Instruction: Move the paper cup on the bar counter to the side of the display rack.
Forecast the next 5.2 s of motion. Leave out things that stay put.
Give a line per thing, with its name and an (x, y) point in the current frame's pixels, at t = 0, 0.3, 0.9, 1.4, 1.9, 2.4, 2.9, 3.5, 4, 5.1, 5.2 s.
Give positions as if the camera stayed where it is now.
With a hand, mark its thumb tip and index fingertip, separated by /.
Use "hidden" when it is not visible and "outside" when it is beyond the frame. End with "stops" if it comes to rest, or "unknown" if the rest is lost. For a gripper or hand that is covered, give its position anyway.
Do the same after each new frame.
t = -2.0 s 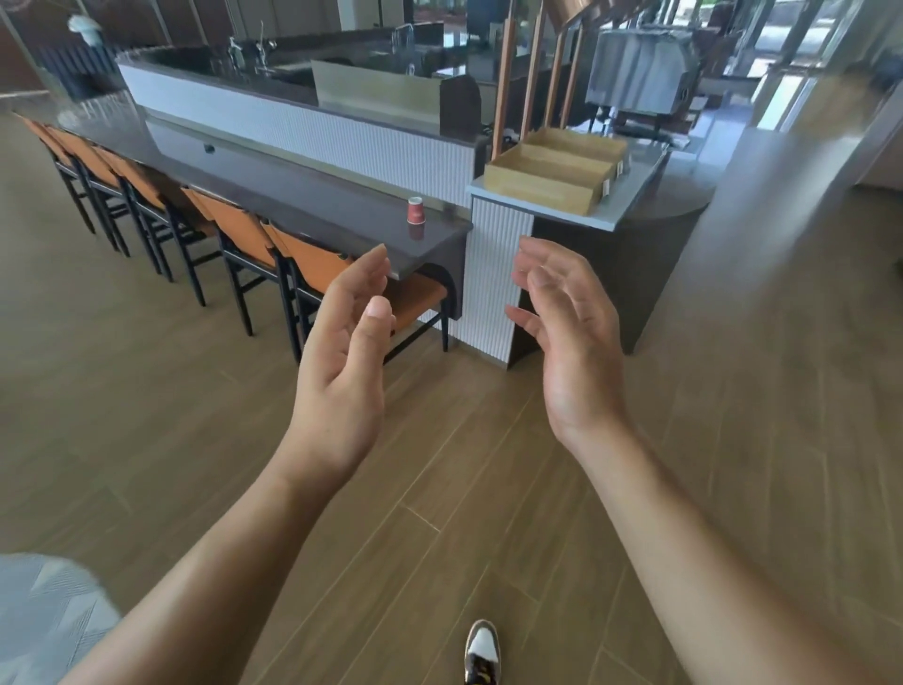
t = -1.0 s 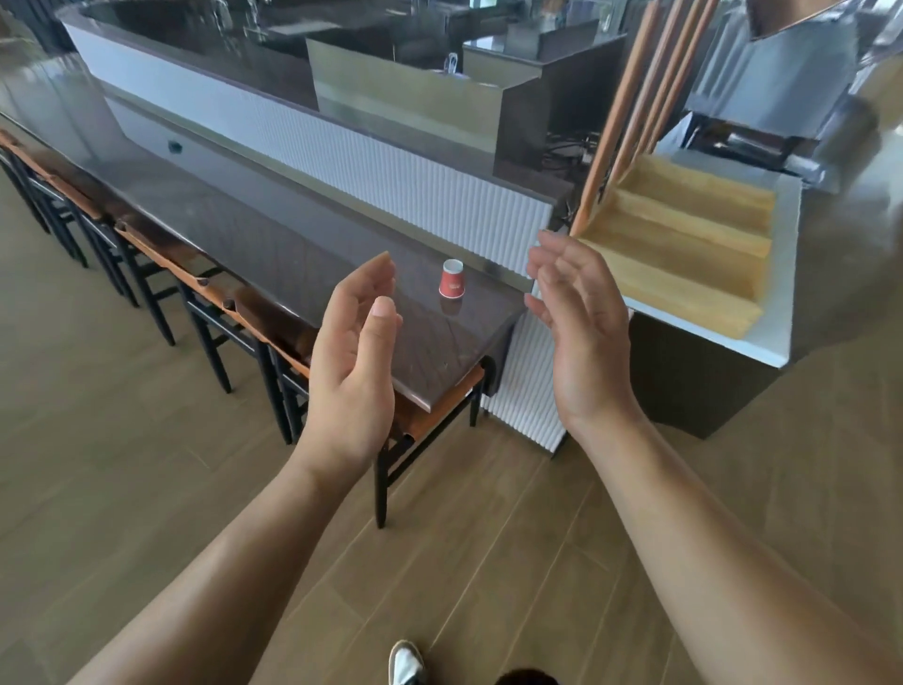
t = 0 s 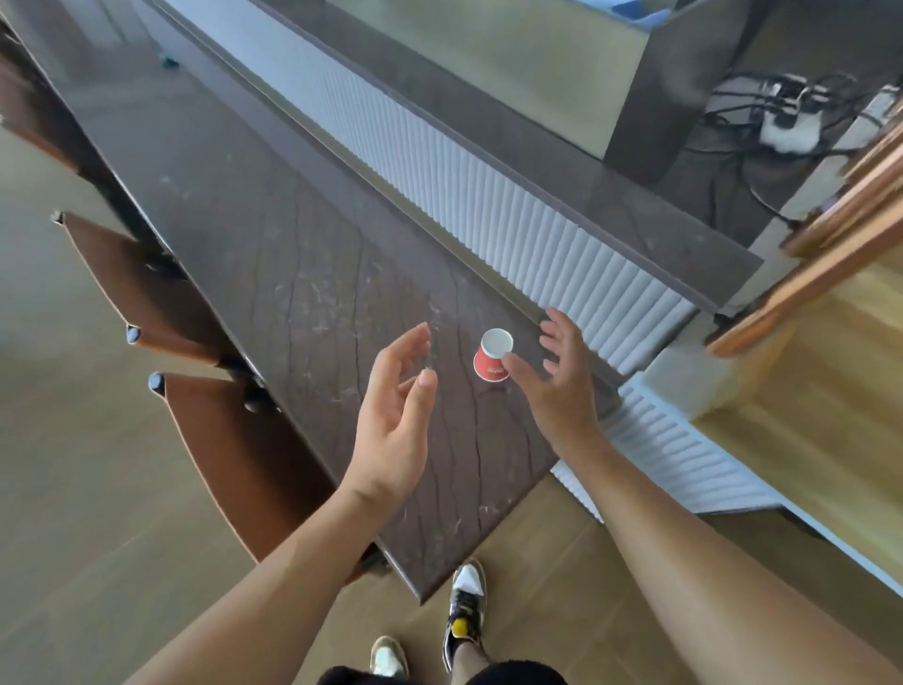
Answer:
red paper cup: (492, 356) (495, 353) (503, 342) (586, 401) outside hidden hidden hidden outside outside outside
left hand: (428, 364)/(428, 324) (446, 345)/(443, 321) (450, 343)/(446, 320) (497, 411)/(500, 360) outside unknown
right hand: (502, 354)/(545, 309) (474, 361)/(514, 317) (489, 351)/(510, 322) (552, 431)/(601, 375) outside unknown

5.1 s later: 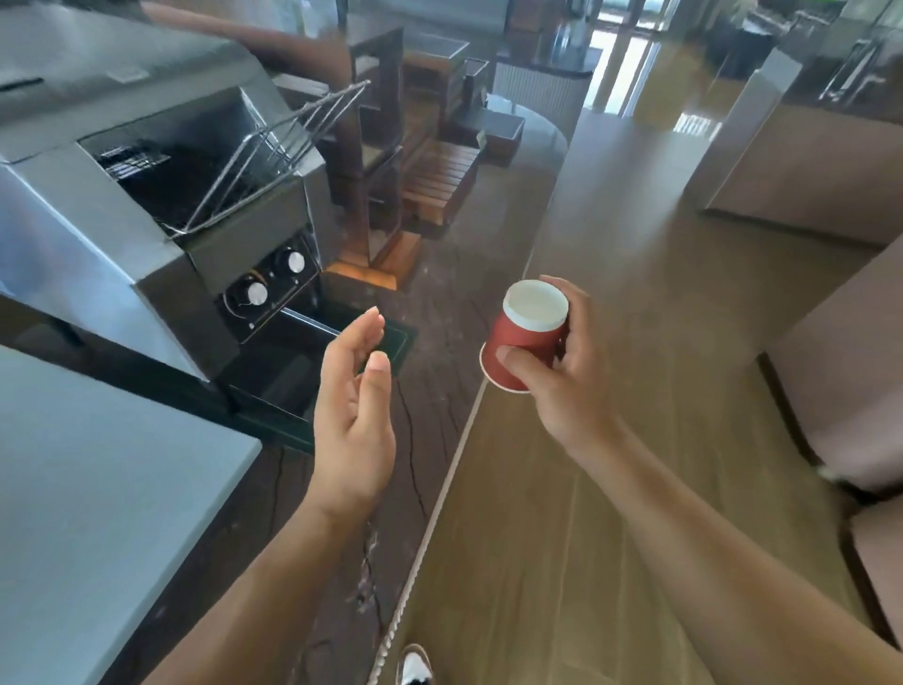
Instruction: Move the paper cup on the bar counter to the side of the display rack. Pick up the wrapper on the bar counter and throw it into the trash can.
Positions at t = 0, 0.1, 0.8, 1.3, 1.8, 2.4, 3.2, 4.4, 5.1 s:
red paper cup: (526, 333) (512, 304) (508, 181) (472, 176) (418, 211) (422, 211) (422, 211) hidden hidden
left hand: (373, 354)/(374, 314) (377, 325)/(378, 292) (451, 194)/(440, 178) (455, 181)/(437, 173) (440, 194)/(421, 193) (434, 191)/(409, 188) (435, 211)/(398, 209) unknown
right hand: (499, 354)/(533, 282) (488, 325)/(519, 258) (497, 198)/(504, 159) (464, 192)/(469, 157) (415, 224)/(414, 198) (425, 193)/(426, 177) (460, 170)/(431, 167) unknown

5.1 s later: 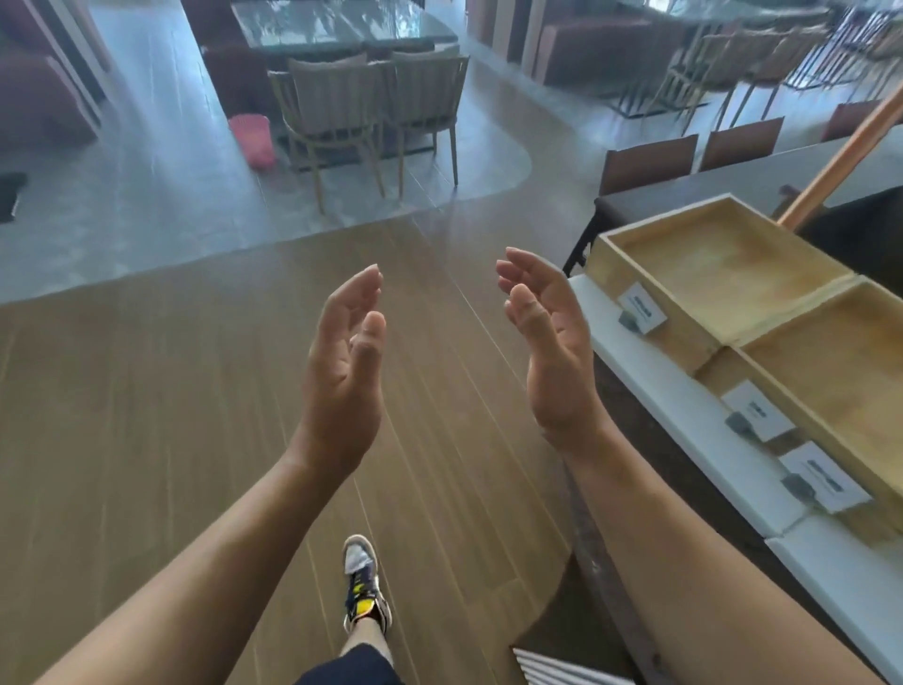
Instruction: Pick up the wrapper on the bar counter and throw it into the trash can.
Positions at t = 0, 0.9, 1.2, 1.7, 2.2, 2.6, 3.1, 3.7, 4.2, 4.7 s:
left hand: (374, 314)/(375, 274) (362, 49)/(369, 43) (409, 13)/(414, 8) outside outside outside outside outside outside outside
right hand: (512, 288)/(502, 255) (437, 56)/(435, 45) (473, 8)/(472, 1) outside outside outside outside outside outside outside

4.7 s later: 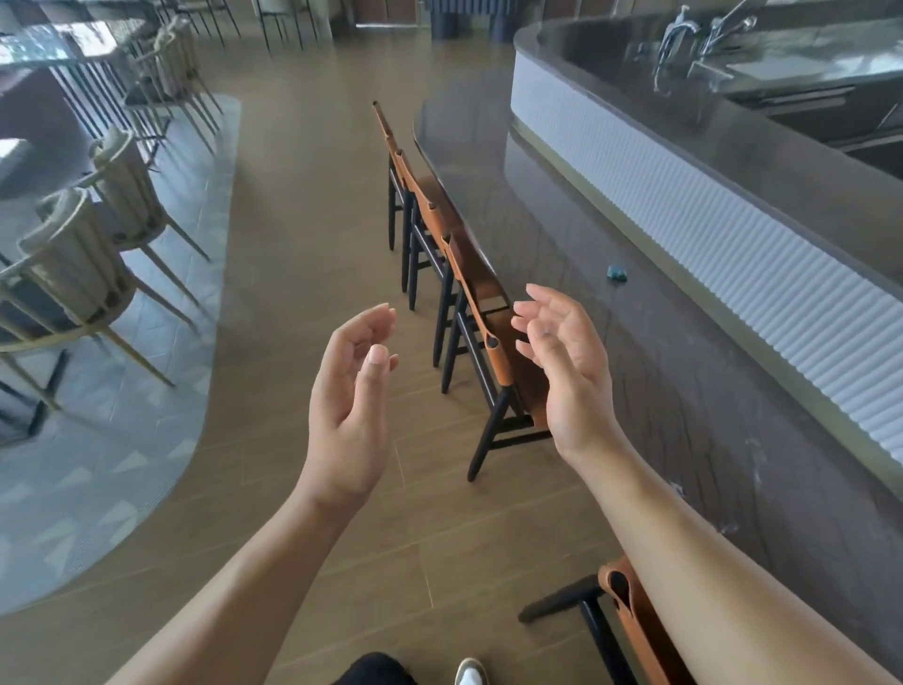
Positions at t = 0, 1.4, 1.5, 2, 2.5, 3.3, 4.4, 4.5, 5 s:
crumpled blue-green wrapper: (617, 274) (617, 274) (617, 274) (614, 272) (613, 279) (653, 230) hidden hidden hidden
left hand: (373, 345)/(389, 314) (575, 161)/(582, 165) (585, 168)/(591, 172) (603, 183)/(605, 185) (606, 185)/(611, 183) (628, 190)/(641, 178) outside unknown
right hand: (534, 319)/(526, 288) (616, 229)/(630, 224) (617, 241)/(634, 238) (606, 269)/(621, 260) (614, 281)/(619, 276) (636, 228)/(664, 214) unknown

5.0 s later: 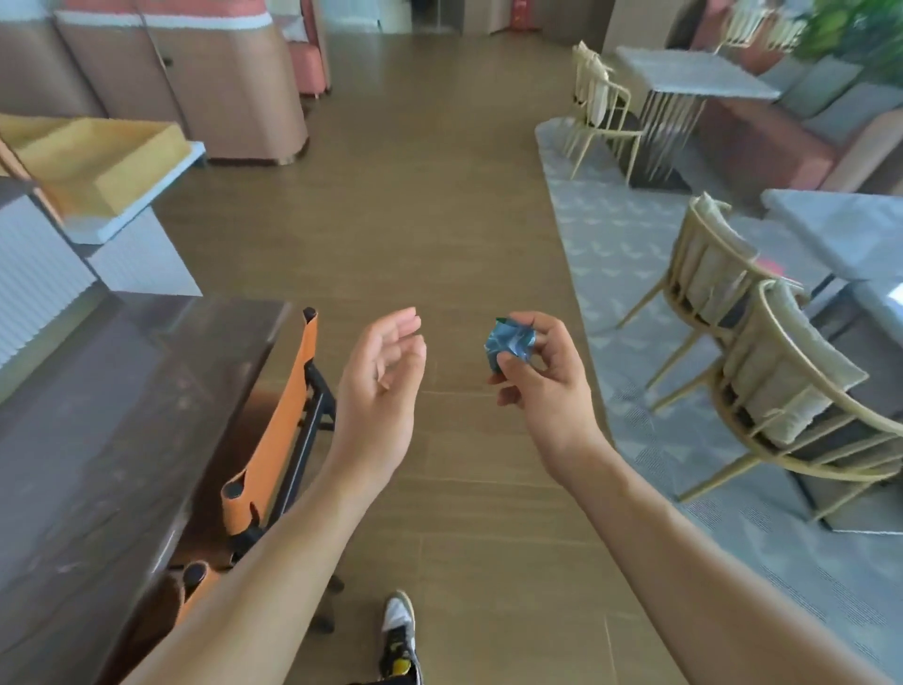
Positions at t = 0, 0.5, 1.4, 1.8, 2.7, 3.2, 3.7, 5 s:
crumpled blue-green wrapper: (509, 343) (553, 240) (658, 125) (668, 92) (738, 66) (769, 84) (807, 94) (796, 214)
left hand: (419, 340)/(418, 310) (482, 203)/(487, 191) (622, 97)/(627, 90) (636, 53)/(639, 53) (718, 38)/(721, 37) (751, 46)/(757, 45) (796, 50)/(801, 56) (834, 171)/(838, 177)
right hand: (503, 361)/(507, 324) (562, 244)/(555, 224) (665, 125)/(671, 113) (668, 95)/(676, 83) (748, 57)/(741, 61) (779, 74)/(774, 78) (817, 86)/(813, 89) (801, 216)/(802, 213)

